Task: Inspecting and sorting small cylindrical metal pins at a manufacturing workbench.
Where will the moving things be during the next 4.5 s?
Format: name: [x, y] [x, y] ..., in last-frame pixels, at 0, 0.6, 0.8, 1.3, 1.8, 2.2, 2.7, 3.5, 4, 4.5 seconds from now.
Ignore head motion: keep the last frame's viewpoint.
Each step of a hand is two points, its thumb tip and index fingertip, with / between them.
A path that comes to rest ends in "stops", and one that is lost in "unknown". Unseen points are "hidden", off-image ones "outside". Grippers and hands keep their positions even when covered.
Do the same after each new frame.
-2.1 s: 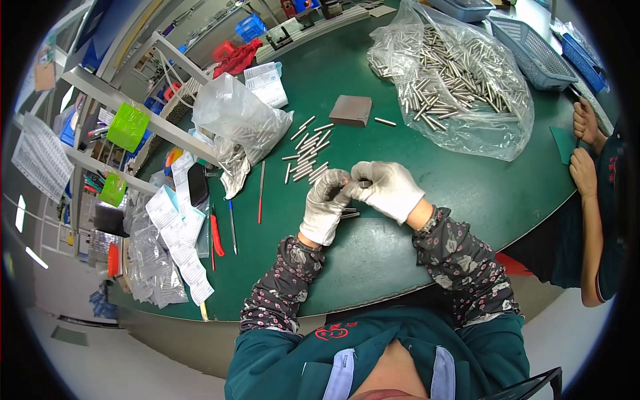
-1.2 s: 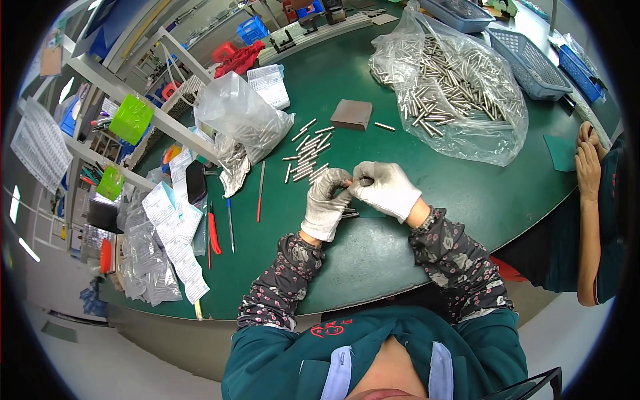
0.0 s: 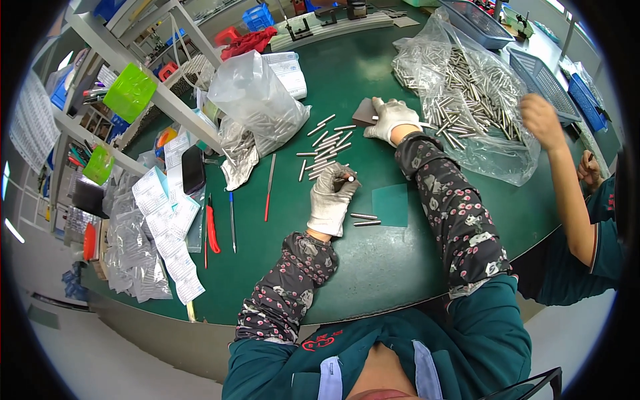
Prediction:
brown sanding block: [367, 112] [382, 162] [364, 181] [369, 171] [383, 159] [362, 189] [391, 158] [376, 181] [371, 181] [379, 160]
right hand: [368, 131]/[377, 100] [381, 192]/[386, 158] [375, 198]/[376, 163] [375, 199]/[373, 166] [380, 190]/[378, 157] [381, 192]/[379, 161] [393, 181]/[399, 147] [396, 188]/[384, 155] [394, 186]/[377, 161] [396, 175]/[384, 149]

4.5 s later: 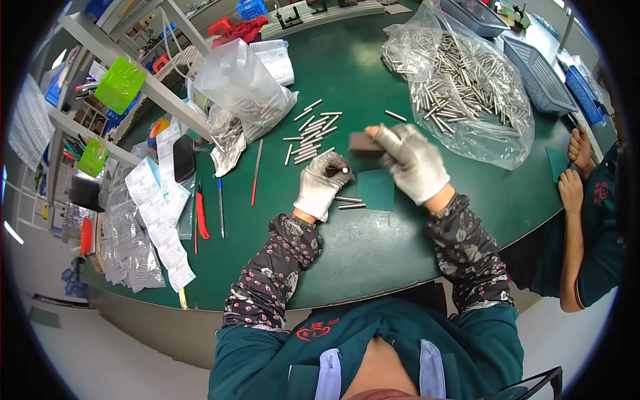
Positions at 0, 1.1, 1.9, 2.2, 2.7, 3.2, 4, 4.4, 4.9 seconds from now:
brown sanding block: [367, 145] [388, 122] stops
dark metal deburring tool: hidden [417, 188] [402, 197] stops
steel pin: [352, 206] [352, 206] [371, 198] [373, 201] [370, 197] stops
steel pin: [348, 199] [348, 199] [363, 194] [368, 192] stops
left hand: [349, 175]/[342, 169] [334, 212]/[335, 189] [357, 202]/[358, 191] stops
right hand: [385, 161]/[372, 134] [456, 138]/[436, 147] [410, 142]/[393, 160] [417, 140]/[392, 157] [443, 145]/[403, 164] [425, 155]/[422, 182] [427, 151]/[420, 180] [427, 151]/[423, 183] [420, 159]/[414, 187]

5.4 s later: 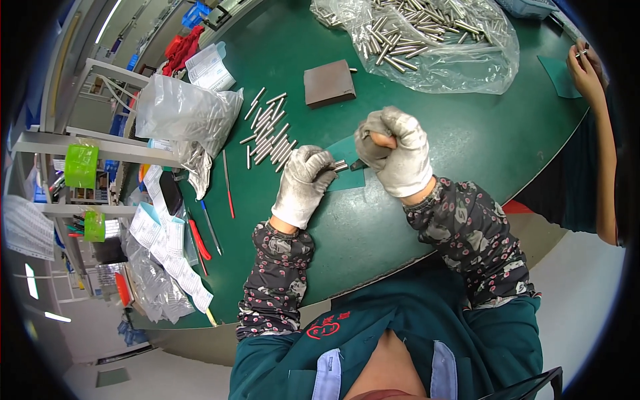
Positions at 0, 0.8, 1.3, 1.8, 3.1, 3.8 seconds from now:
right hand: [385, 110]/[389, 145] [376, 119]/[372, 152] [366, 124]/[371, 156] [386, 112]/[385, 141] [370, 124]/[381, 156] [382, 117]/[388, 151]

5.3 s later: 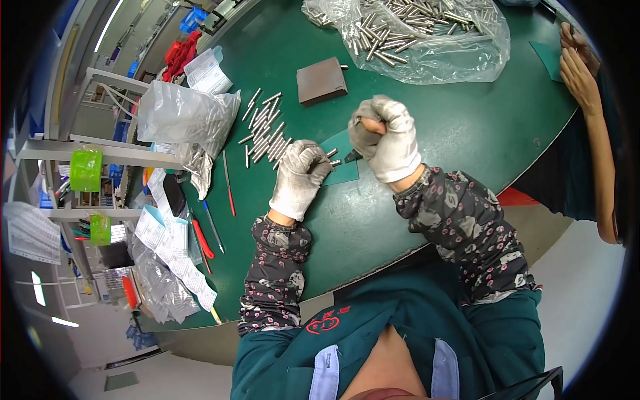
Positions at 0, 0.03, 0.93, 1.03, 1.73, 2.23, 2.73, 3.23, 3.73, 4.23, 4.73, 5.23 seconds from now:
dark metal deburring tool: [353, 156] [354, 158] [356, 169] [354, 169] [349, 168] [345, 168] [343, 167] [329, 165] [332, 167] [348, 158] hidden hidden
green square pad: [339, 159] [339, 159] [339, 159] [339, 159] [339, 159] [339, 159] [339, 159] [339, 159] [339, 159] [339, 159] [323, 158] [390, 159]
steel pin: [334, 163] [333, 163] [315, 162] [314, 160] [300, 159] hidden hidden hidden hidden hidden hidden hidden
steel pin: [331, 153] [331, 153] hidden hidden hidden [326, 168] [329, 168] [332, 168] [334, 166] hidden hidden hidden
left hand: [328, 168]/[324, 159] [328, 169]/[324, 159] [316, 169]/[315, 157] [315, 169]/[314, 157] [300, 168]/[296, 159] [325, 173]/[323, 161] unknown
right hand: [373, 100]/[376, 133] [373, 99]/[377, 131] [368, 102]/[375, 135] [368, 101]/[375, 135] [368, 99]/[376, 134] [367, 105]/[374, 139] [357, 116]/[365, 151] [353, 122]/[364, 156] [355, 113]/[362, 143] [382, 100]/[383, 132] [357, 106]/[364, 140] [472, 69]/[458, 104]

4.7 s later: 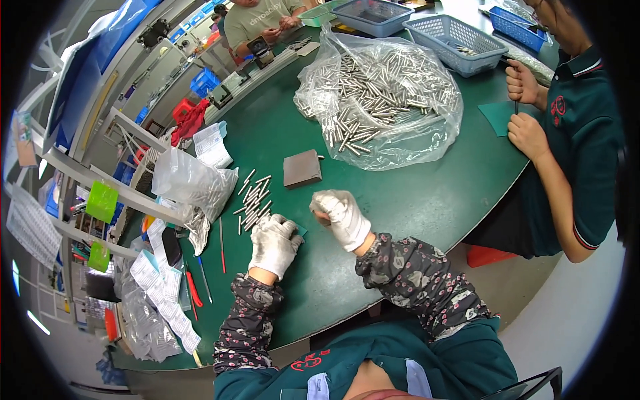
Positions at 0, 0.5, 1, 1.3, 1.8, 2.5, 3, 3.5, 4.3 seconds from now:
dark metal deburring tool: hidden hidden hidden hidden hidden hidden [409, 232] [379, 269] [379, 269]
green square pad: [300, 231] [357, 232] [357, 232] [357, 232] [357, 232] [357, 232] [367, 218] [355, 228] [355, 228]
handful of steel pins: hidden hidden hidden [364, 136] [364, 144] [326, 206] [322, 235] [327, 242] [330, 249]
left hand: [297, 240]/[293, 230] [356, 211]/[352, 183] [364, 146]/[346, 122] [373, 146]/[357, 122] [377, 151]/[371, 133] [342, 207]/[338, 194] [335, 242]/[333, 228] [322, 269]/[315, 242] [335, 265]/[330, 247]
right hand: [319, 192]/[327, 217] [410, 153]/[403, 183] [384, 177]/[381, 182] [384, 174]/[382, 178] [389, 167]/[389, 171] [349, 229]/[365, 216] [370, 237]/[372, 205] [355, 255]/[360, 233] [374, 253]/[369, 247]

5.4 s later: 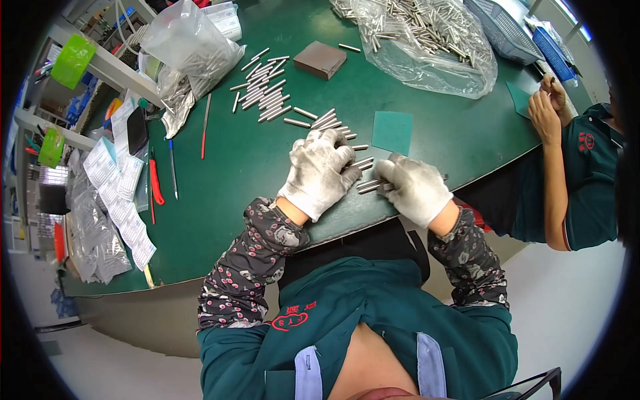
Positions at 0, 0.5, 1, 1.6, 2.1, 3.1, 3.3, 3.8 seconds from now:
left hand: [347, 168]/[346, 155] [323, 161]/[301, 143] [322, 171]/[315, 148] [345, 162]/[346, 146] [340, 159]/[354, 156] [315, 169]/[313, 149] [312, 166]/[310, 151] [299, 182]/[310, 168]
right hand: [386, 186]/[386, 174] [376, 186]/[371, 170] [376, 187]/[370, 169] [381, 192]/[379, 173] [386, 184]/[372, 173] [368, 186]/[351, 174] [368, 185]/[353, 174] [372, 195]/[355, 183]

